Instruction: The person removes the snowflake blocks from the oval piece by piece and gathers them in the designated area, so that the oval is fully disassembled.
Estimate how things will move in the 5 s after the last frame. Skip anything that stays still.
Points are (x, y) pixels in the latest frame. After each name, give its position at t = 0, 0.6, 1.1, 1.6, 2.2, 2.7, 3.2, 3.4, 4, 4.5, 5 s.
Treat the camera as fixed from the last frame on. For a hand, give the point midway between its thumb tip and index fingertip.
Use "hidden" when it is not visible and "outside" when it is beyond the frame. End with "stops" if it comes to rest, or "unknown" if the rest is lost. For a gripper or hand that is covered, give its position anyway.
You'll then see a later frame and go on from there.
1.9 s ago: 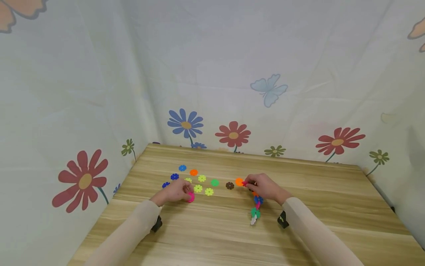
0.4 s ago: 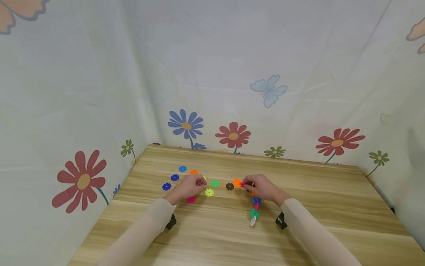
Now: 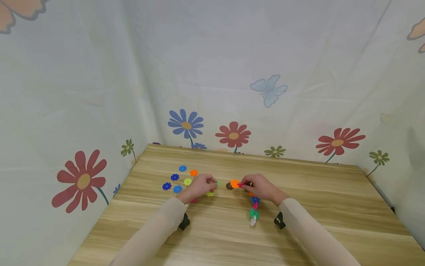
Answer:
orange snowflake block: (235, 184) (233, 185) (232, 186) (230, 187) (229, 188) (228, 187) (228, 186) (228, 186) (223, 186) (215, 192) (211, 199)
blue snowflake block: (256, 200) (254, 200) (253, 200) (251, 200) (251, 197) stops
chain of interlocked snowflake blocks: (254, 214) (254, 214) (254, 214) (253, 213) (255, 208) stops
left hand: (213, 183) (226, 182) (228, 184) (227, 184) (226, 184) (227, 184) (226, 184) (226, 185) (220, 183) (213, 190) (207, 197)

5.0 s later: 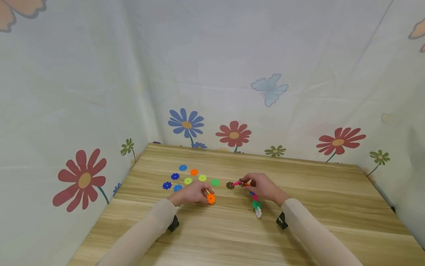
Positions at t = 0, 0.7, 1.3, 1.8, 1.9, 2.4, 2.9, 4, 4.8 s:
pink snowflake block: (237, 183) (237, 184) (236, 184) (234, 184) (234, 184) (232, 184) (233, 184) (233, 181) (224, 178)
left hand: (208, 197) (207, 200) (207, 198) (216, 190) (218, 189) (228, 185) (230, 184) (230, 182) (223, 178)

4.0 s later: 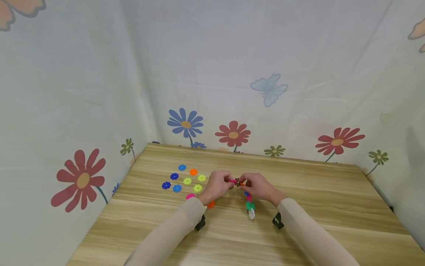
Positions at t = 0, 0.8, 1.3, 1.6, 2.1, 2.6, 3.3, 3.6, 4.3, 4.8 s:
pink snowflake block: (232, 181) (224, 178) (219, 179) (218, 183) (223, 192) (225, 196) stops
left hand: (230, 182) (223, 178) (217, 178) (216, 182) (221, 192) (222, 196) (221, 196) (221, 192) (230, 187) (230, 186)

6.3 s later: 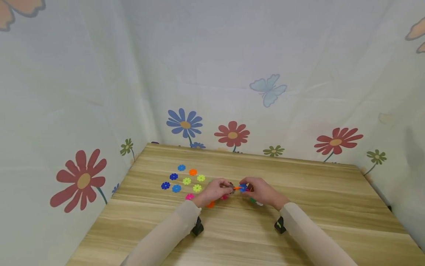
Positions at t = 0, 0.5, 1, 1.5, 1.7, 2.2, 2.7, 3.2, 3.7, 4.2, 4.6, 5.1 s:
brown snowflake block: (231, 188) (229, 187) (229, 187) (221, 180) (219, 183) (219, 193) (224, 202) (227, 208) stops
left hand: (228, 187) (227, 185) (225, 185) (219, 179) (218, 180) (219, 191) (221, 199) (223, 205) (224, 205) (225, 192) (228, 187) (227, 185)

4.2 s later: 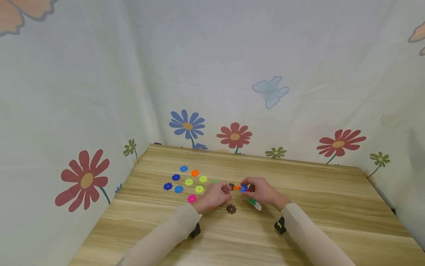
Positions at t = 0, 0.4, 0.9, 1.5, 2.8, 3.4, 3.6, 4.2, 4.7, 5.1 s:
orange snowflake block: (237, 188) (236, 187) (235, 186) (235, 185) (234, 184) (230, 183) (226, 179) (224, 177) stops
chain of interlocked snowflake blocks: (253, 201) (253, 201) (254, 199) (248, 186) (247, 186) (248, 186) (249, 186) (253, 187) stops
left hand: (228, 193) (230, 188) (229, 186) (229, 186) (231, 185) (228, 184) (225, 180) (221, 176) stops

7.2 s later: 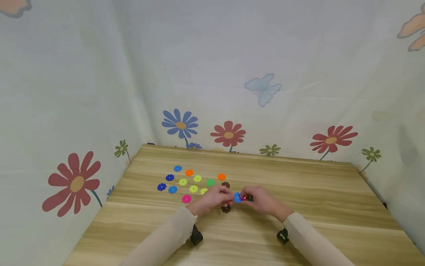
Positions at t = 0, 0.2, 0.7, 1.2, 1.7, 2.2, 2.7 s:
blue snowflake block: (238, 197) (236, 198) (234, 196) (233, 197) (232, 197) (232, 197) (228, 193)

